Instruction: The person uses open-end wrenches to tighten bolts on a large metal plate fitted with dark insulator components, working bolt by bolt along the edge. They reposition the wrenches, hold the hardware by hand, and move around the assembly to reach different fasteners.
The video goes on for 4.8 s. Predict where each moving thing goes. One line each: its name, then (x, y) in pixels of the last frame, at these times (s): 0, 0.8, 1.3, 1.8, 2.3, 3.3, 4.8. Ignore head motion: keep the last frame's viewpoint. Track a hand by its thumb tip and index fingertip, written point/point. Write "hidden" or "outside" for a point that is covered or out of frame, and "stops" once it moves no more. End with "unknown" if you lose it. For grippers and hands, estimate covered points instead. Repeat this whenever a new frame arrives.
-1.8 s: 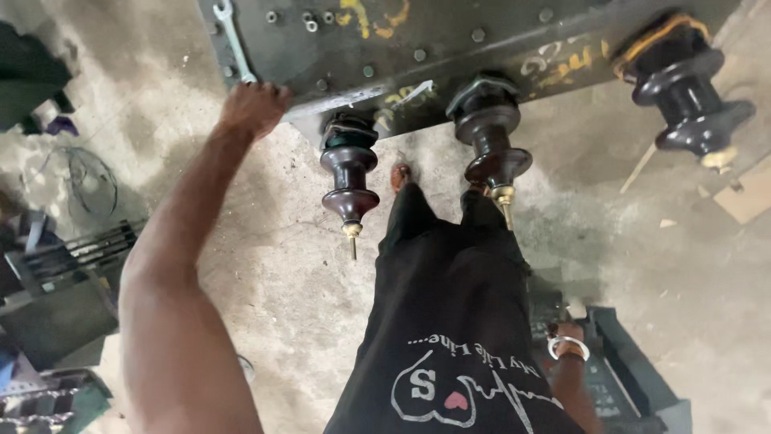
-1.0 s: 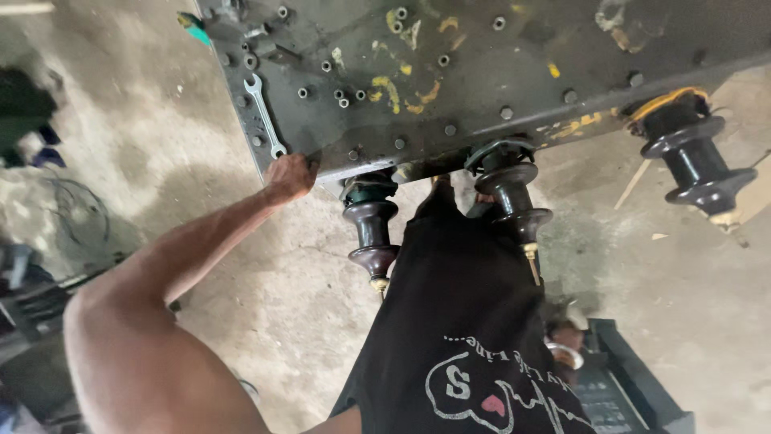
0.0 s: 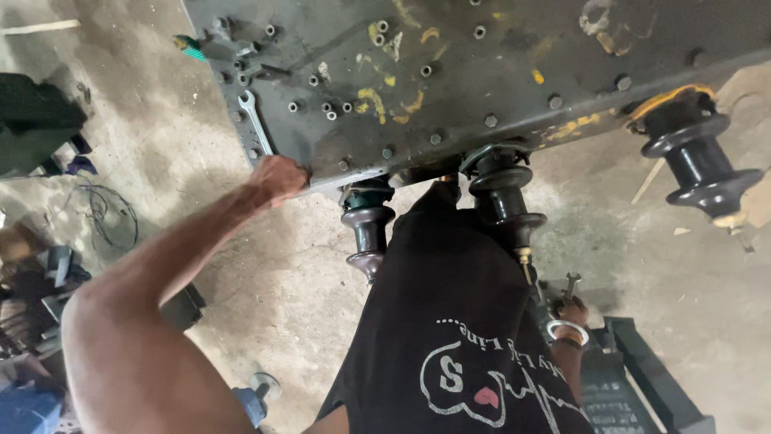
silver open-end wrench: (569, 293) (583, 157) (537, 196) (558, 169) (551, 183) (413, 140) (454, 164)
left hand: (306, 177)/(292, 186) (309, 182)/(302, 177) (313, 177)/(307, 187) (324, 160)/(313, 173) (328, 120)/(318, 118) (384, 146)/(395, 145) (297, 117)/(281, 113)
right hand: (564, 286)/(563, 281) (584, 181)/(582, 167) (543, 213)/(544, 197) (558, 189)/(559, 175) (555, 201)/(554, 188) (424, 136)/(429, 139) (456, 183)/(454, 181)

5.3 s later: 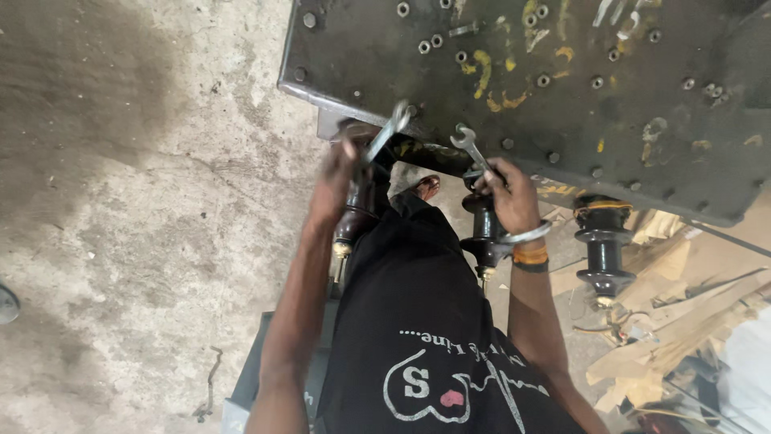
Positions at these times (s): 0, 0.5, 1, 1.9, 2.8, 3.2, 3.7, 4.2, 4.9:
silver open-end wrench: (479, 159) (455, 92) (456, 101) (429, 81) (442, 87) (417, 149) (445, 89) (389, 139) (425, 150)
silver open-end wrench: (382, 137) (394, 170) (395, 161) (407, 166) (410, 163) (411, 164) (412, 165) (415, 166) (411, 161)
left hand: (354, 146)/(365, 136) (403, 149)/(404, 126) (409, 128)/(419, 127) (416, 133)/(415, 128) (415, 131)/(417, 123) (416, 136)/(416, 129) (413, 136)/(412, 128) (406, 139)/(405, 132) (411, 132)/(408, 120)
right hand: (486, 170)/(480, 166) (460, 86)/(469, 83) (456, 103)/(475, 80) (430, 3)/outside outside (403, 193)/(405, 174) (465, 18)/(477, 3) (346, 169)/(348, 161) (426, 190)/(420, 175)

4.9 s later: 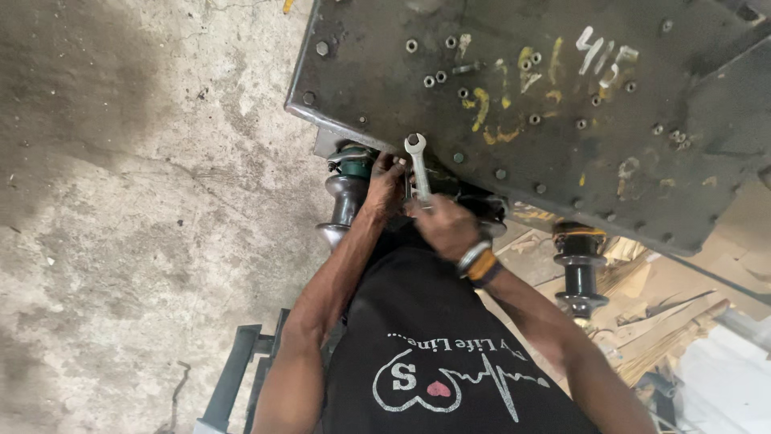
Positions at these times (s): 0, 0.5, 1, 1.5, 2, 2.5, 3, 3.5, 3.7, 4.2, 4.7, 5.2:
silver open-end wrench: (420, 174) (430, 114) (394, 170) (451, 137) (389, 140) (423, 113) (452, 118) (444, 109) (452, 121) (443, 156) (403, 173) (430, 165)
silver open-end wrench: (407, 184) (403, 189) (406, 184) (409, 187) (405, 189) (400, 192) hidden hidden hidden (396, 175) (395, 173) (381, 187)
dark hex-head bolt: (413, 140) (413, 138) (412, 139) (415, 139) (409, 139) (417, 138) (427, 133) (420, 130) (420, 129) (418, 133) (415, 142) (399, 149)
left hand: (406, 155)/(404, 143) (405, 155)/(401, 150) (402, 161)/(401, 149) (404, 170)/(405, 146) (396, 167)/(396, 149) (409, 147)/(409, 145) (412, 130)/(414, 139) (409, 132)/(408, 134) (413, 131)/(413, 137) (387, 129)/(403, 134) (383, 143)/(384, 149) (367, 147)/(385, 141)
right hand: (419, 212)/(415, 197) (441, 46)/(440, 15) (370, 205)/(367, 193) (474, 98)/(492, 72) (329, 138)/(336, 118) (423, 18)/(430, 15) (463, 110)/(478, 97) (451, 106)/(462, 94) (453, 117)/(472, 113) (447, 163)/(453, 179) (402, 178)/(395, 192) (436, 177)/(435, 199)

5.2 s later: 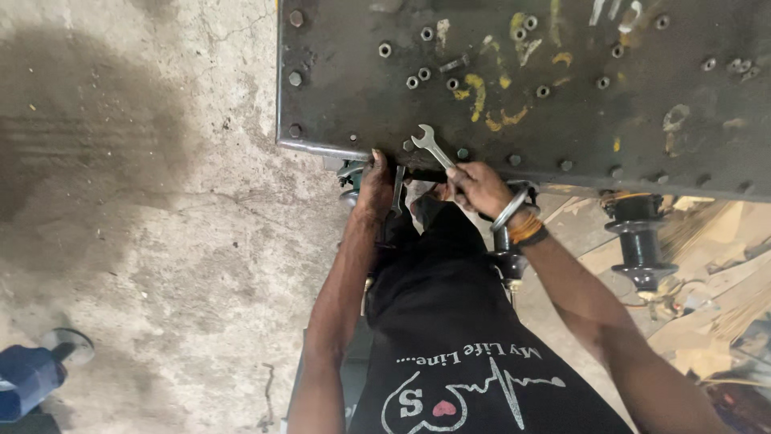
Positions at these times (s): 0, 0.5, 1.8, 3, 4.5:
silver open-end wrench: (442, 158) (427, 181) (394, 184) (393, 212) (431, 184)
dark hex-head bolt: (408, 146) (410, 152) (397, 155) (399, 159) (410, 162)
left hand: (374, 152)/(394, 141) (374, 159)/(401, 158) (367, 159)/(388, 159) (369, 158)/(386, 156) (376, 164)/(398, 164)
right hand: (451, 170)/(454, 192) (429, 177)/(423, 191) (399, 189)/(387, 213) (390, 223)/(387, 242) (439, 187)/(442, 218)

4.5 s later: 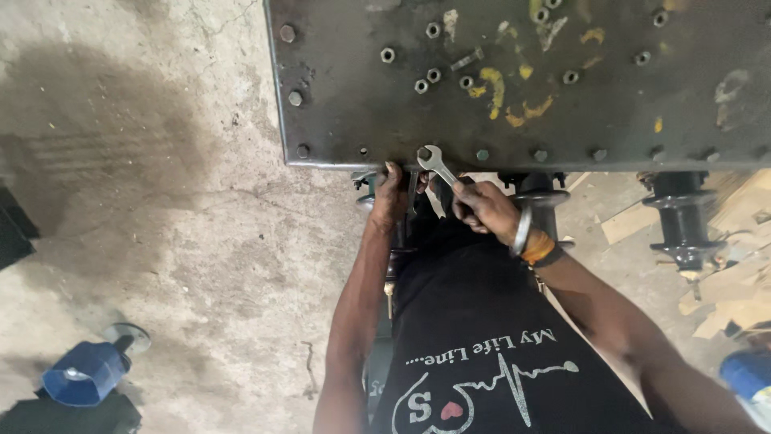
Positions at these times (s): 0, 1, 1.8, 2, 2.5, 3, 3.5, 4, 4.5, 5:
silver open-end wrench: (449, 178) (458, 173) (447, 189) (446, 183) (452, 191) (456, 182) (433, 195) (443, 197) (469, 181) (461, 178)
silver open-end wrench: (412, 190) hidden (415, 197) (410, 190) (415, 192) (417, 198) (421, 199) (431, 195) hidden hidden
dark hex-head bolt: (425, 153) (435, 153) (429, 159) (430, 157) (429, 153) (434, 161) (434, 160) (441, 161) (450, 156) (438, 154)
left hand: (389, 162)/(412, 157) (398, 160)/(425, 167) (393, 169)/(419, 177) (393, 170)/(422, 179) (393, 165)/(421, 171) (398, 171)/(428, 181) (402, 174)/(412, 183) (417, 170)/(429, 181) (414, 168)/(435, 169) (406, 165)/(417, 162)
right hand: (458, 183)/(464, 213) (462, 178)/(474, 206) (453, 198)/(457, 223) (451, 180)/(450, 204) (459, 200)/(461, 224) (468, 187)/(477, 212) (432, 203)/(429, 228) (447, 211)/(439, 233) (469, 183)/(482, 209) (470, 180)/(483, 199)

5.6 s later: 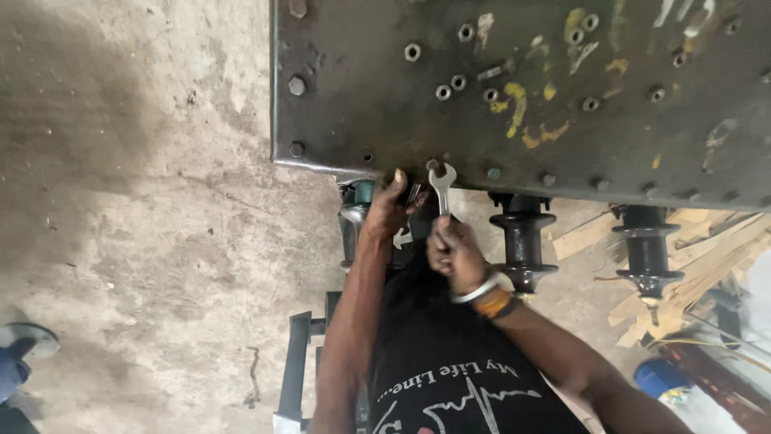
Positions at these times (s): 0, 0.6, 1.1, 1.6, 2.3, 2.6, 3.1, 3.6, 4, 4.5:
silver open-end wrench: (443, 207) (466, 204) (424, 205) (452, 205) (453, 215) (432, 218) (460, 207) (441, 210) (452, 207) (477, 197)
dark hex-head bolt: (434, 165) (448, 176) (441, 174) (429, 173) (453, 189) (441, 181) (442, 182) (457, 183) (447, 169) (459, 171)
left hand: (398, 175)/(412, 171) (413, 178)/(423, 181) (405, 182)/(417, 182) (391, 177)/(409, 174) (419, 196)/(432, 201) (415, 180)/(413, 204) (417, 178)/(426, 184) (441, 192)/(445, 193) (423, 168)/(436, 172) (429, 167)/(435, 176)
right hand: (446, 219)/(445, 247) (471, 208)/(478, 230) (420, 221)/(407, 247) (458, 211)/(467, 234) (443, 217)/(445, 235) (434, 229)/(422, 257) (462, 210)/(476, 234) (448, 212)/(432, 241) (457, 207)/(456, 237) (477, 200)/(489, 224)

